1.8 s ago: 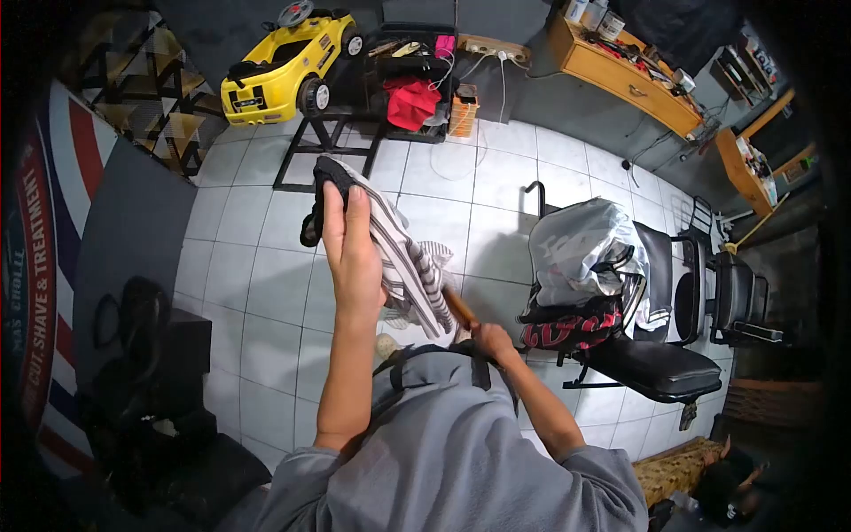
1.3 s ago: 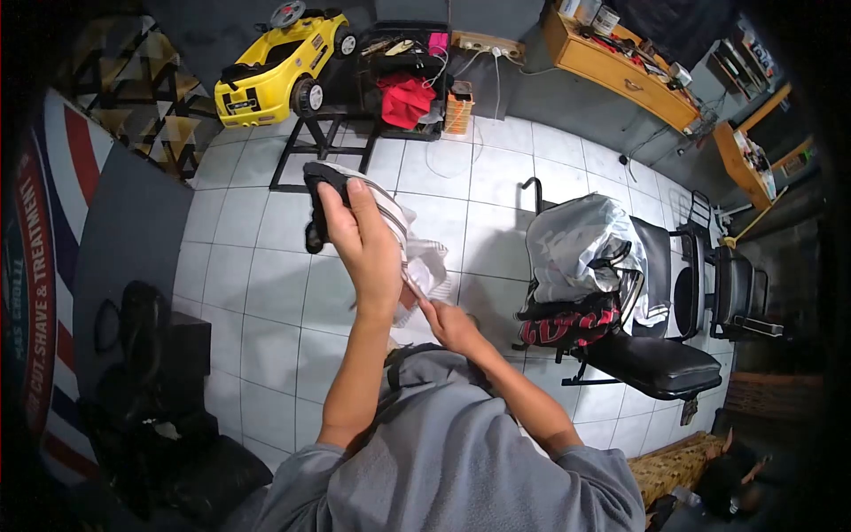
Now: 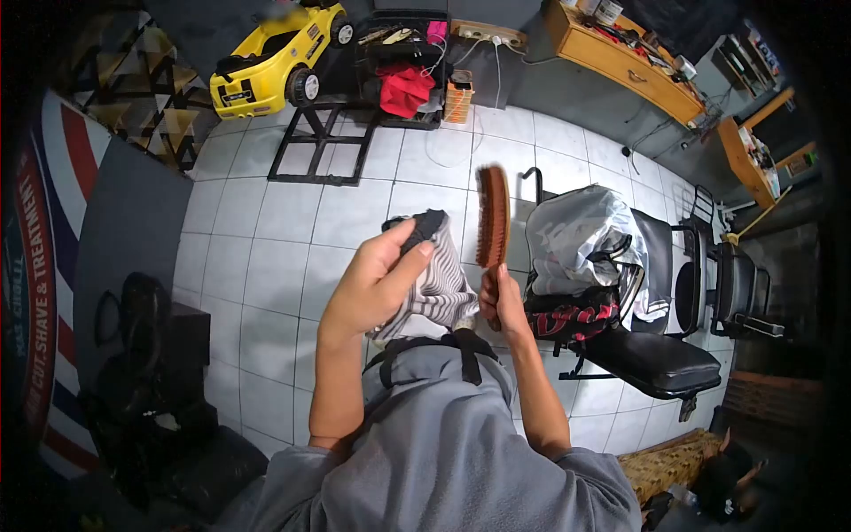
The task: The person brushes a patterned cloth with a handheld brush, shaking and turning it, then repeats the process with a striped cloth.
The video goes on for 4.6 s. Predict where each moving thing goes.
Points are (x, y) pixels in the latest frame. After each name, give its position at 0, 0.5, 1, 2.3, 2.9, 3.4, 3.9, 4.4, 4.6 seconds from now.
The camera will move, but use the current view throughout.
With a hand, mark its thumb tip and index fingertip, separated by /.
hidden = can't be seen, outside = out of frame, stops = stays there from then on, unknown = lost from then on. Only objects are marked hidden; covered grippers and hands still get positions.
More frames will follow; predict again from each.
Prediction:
striped barber cape with black collar: (433, 282) (413, 292) (435, 288) (396, 279) (446, 264) (452, 262) (408, 259) (347, 259) (267, 281)
wooden hand brush: (493, 233) (467, 314) (442, 209) (495, 196) (621, 174) (563, 173) (475, 306) (417, 285) (451, 326)
left hand: (430, 246)/(442, 238) (396, 252)/(421, 242) (415, 310)/(428, 307) (340, 275)/(348, 259) (432, 262)/(428, 255) (455, 202)/(448, 218) (381, 171)/(400, 169) (325, 186)/(344, 176) (203, 200)/(218, 180)
right hand: (500, 268)/(486, 293) (468, 318)/(482, 327) (440, 272)/(442, 268) (456, 262)/(473, 242) (510, 206)/(543, 201) (539, 232)/(513, 253) (476, 300)/(478, 318) (419, 277)/(427, 307) (438, 317)/(453, 323)

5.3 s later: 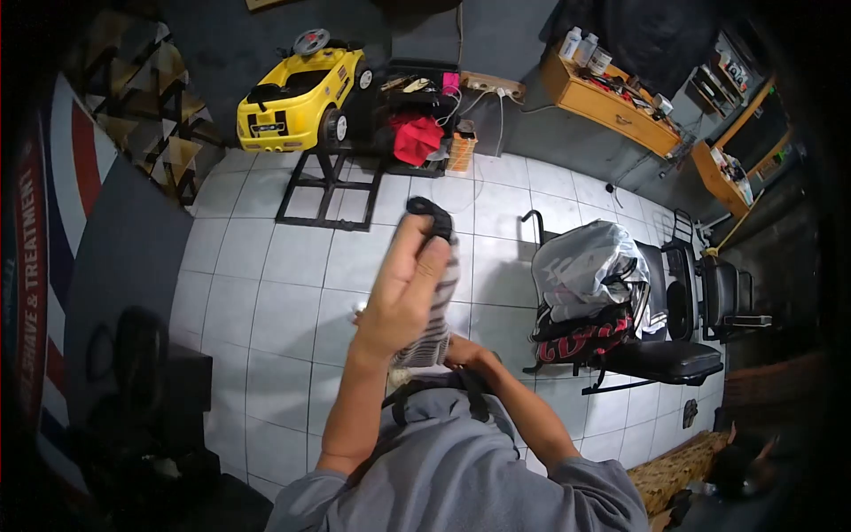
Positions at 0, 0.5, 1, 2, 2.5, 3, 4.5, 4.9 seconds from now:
striped barber cape with black collar: (439, 299) (459, 295) (512, 261) (515, 238) (544, 231) (548, 225) (497, 228) (528, 221)
wooden hand brush: (492, 314) (482, 279) (488, 288) (497, 300) (508, 277) (523, 244) (526, 345) (557, 246)
left hand: (441, 244)/(449, 236) (445, 228)/(453, 222) (492, 176)/(496, 170) (478, 182)/(444, 161) (535, 205)/(492, 158) (522, 194)/(520, 170) (436, 199)/(435, 162) (521, 201)/(481, 148)
right hand: (433, 349)/(441, 360) (493, 296)/(485, 321) (487, 345)/(492, 346) (508, 313)/(511, 324) (492, 314)/(489, 321) (544, 276)/(537, 302) (530, 352)/(534, 358) (557, 276)/(546, 292)

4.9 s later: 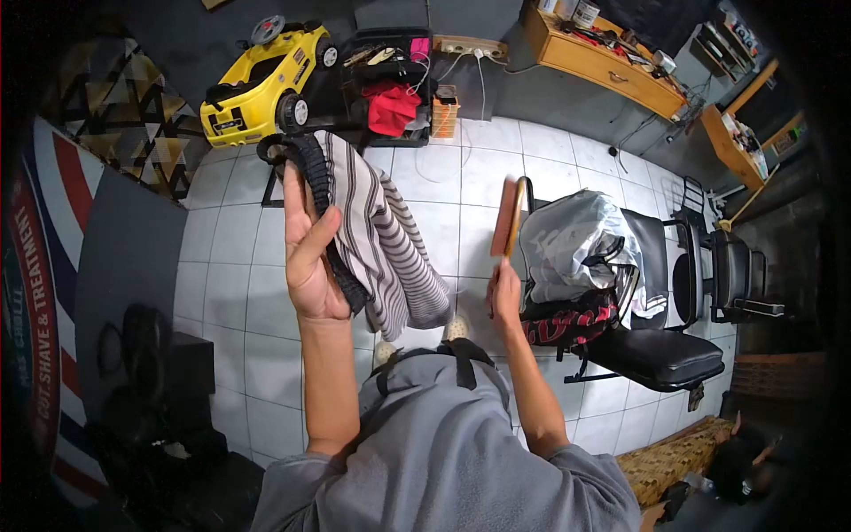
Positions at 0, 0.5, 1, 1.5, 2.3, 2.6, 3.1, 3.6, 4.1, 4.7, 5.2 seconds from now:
striped barber cape with black collar: (370, 233) (350, 241) (367, 209) (350, 233) (341, 250) (311, 247) (350, 237) (372, 251) (399, 257) (404, 257) (440, 249)
wooden hand brush: (508, 229) (435, 327) (474, 201) (442, 284) (440, 284) (418, 206) (468, 271) (414, 251) (505, 253) (446, 309) (491, 202)
left hand: (341, 215)/(308, 152) (334, 214)/(284, 156) (385, 223)/(299, 169) (328, 208)/(258, 186) (318, 208)/(237, 205) (361, 207)/(273, 194) (335, 217)/(264, 179) (350, 236)/(333, 172) (358, 200)/(382, 200) (360, 192)/(381, 187) (418, 210)/(432, 193)
right hand: (506, 264)/(494, 283) (428, 324)/(434, 329) (476, 258)/(465, 287) (452, 303)/(460, 316) (451, 303)/(458, 317) (440, 268)/(431, 296) (479, 292)/(480, 303) (447, 283)/(449, 302) (506, 286)/(493, 307) (458, 316)/(465, 330) (494, 250)/(477, 289)

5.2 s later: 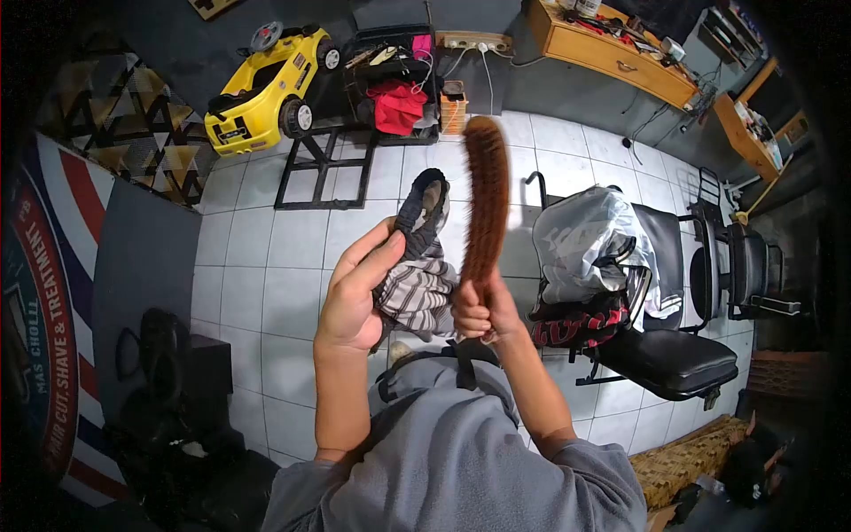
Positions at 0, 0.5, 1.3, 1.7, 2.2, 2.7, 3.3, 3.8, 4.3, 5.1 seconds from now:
striped barber cape with black collar: (419, 273) (390, 284) (381, 278) (443, 293) (372, 305) (401, 314) (405, 315) (406, 301) (392, 323) (391, 321)
wooden hand brush: (484, 213) (488, 318) (485, 324) (462, 216) (475, 315) (482, 240) (381, 293) (381, 305) (397, 254) (426, 255)
left hand: (394, 233)/(410, 213) (353, 240)/(358, 213) (315, 238)/(328, 206) (440, 307)/(449, 262) (325, 299)/(353, 257) (376, 314)/(394, 279) (375, 297)/(384, 285) (365, 287)/(375, 285) (375, 306)/(371, 306) (382, 344)/(374, 338)
right hand: (487, 263)/(471, 304) (493, 324)/(500, 338) (490, 326)/(504, 326) (488, 258)/(476, 290) (480, 325)/(494, 326) (434, 299)/(428, 281) (421, 328)/(427, 321) (408, 345)/(420, 343) (429, 292)/(427, 315) (448, 288)/(459, 316)

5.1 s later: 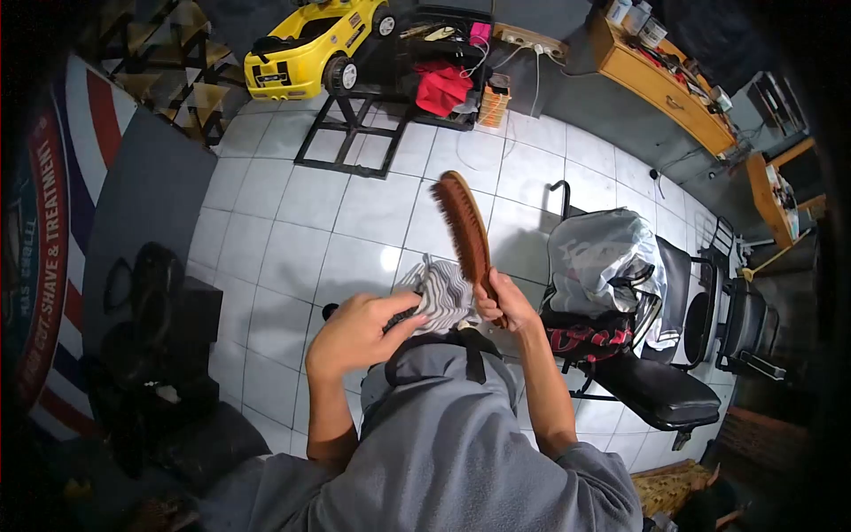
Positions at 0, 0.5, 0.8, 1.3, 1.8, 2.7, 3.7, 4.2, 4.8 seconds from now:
striped barber cape with black collar: (433, 295) (411, 301) (428, 277) (385, 278) (418, 277) (419, 260) (429, 291) (408, 307) (407, 271)
wooden hand brush: (467, 237) (472, 305) (486, 210) (451, 297) (427, 223) hidden (510, 190) (435, 217) (478, 225)
left hand: (421, 318)/(411, 311) (380, 287)/(381, 281) (399, 241)/(407, 249) (345, 214)/(361, 207) (415, 240)/(418, 222) (401, 212)/(405, 183) (394, 303)/(373, 303) (417, 258)/(413, 268) (395, 242)/(409, 220)
right hand: (482, 274)/(486, 304) (480, 311)/(490, 319) (493, 261)/(475, 292) (462, 304)/(472, 314) (447, 279)/(441, 303) (442, 303)/(443, 306) (486, 260)/(492, 262) (463, 271)/(451, 289) (487, 269)/(478, 284)

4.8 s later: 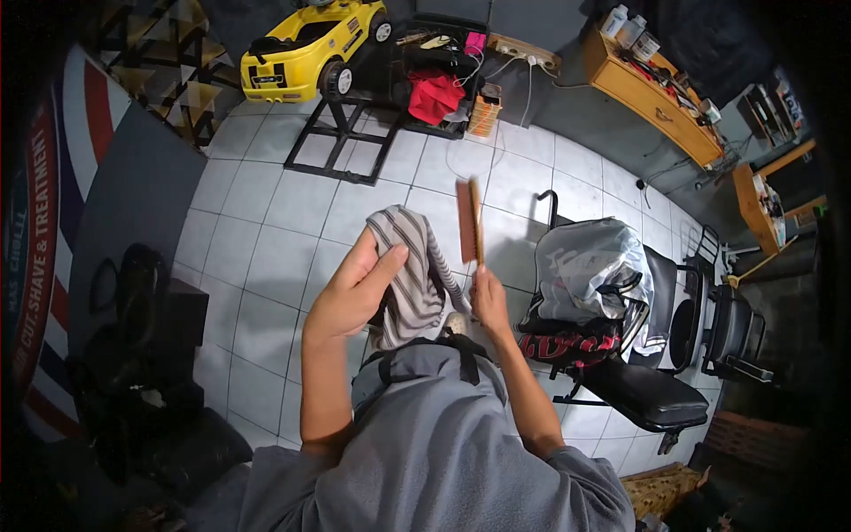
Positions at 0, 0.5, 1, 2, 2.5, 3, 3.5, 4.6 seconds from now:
striped barber cape with black collar: (412, 275) (395, 274) (413, 252) (404, 233) (404, 237) (368, 248) (426, 235) (378, 229)
wooden hand brush: (472, 233) (443, 307) (457, 232) (468, 220) (473, 215) (446, 323) (447, 192) (435, 327)
left hand: (402, 246)/(414, 226) (382, 228)/(389, 193) (405, 212)/(399, 170) (389, 218)/(364, 160) (400, 230)/(378, 174) (342, 217)/(325, 164) (423, 219)/(404, 163) (341, 179)/(312, 133)
right hand: (481, 275)/(471, 290) (448, 309)/(457, 316) (455, 285)/(438, 271) (420, 312)/(420, 310) (477, 270)/(464, 289) (452, 327)/(457, 326) (448, 275)/(432, 278) (442, 332)/(443, 331)

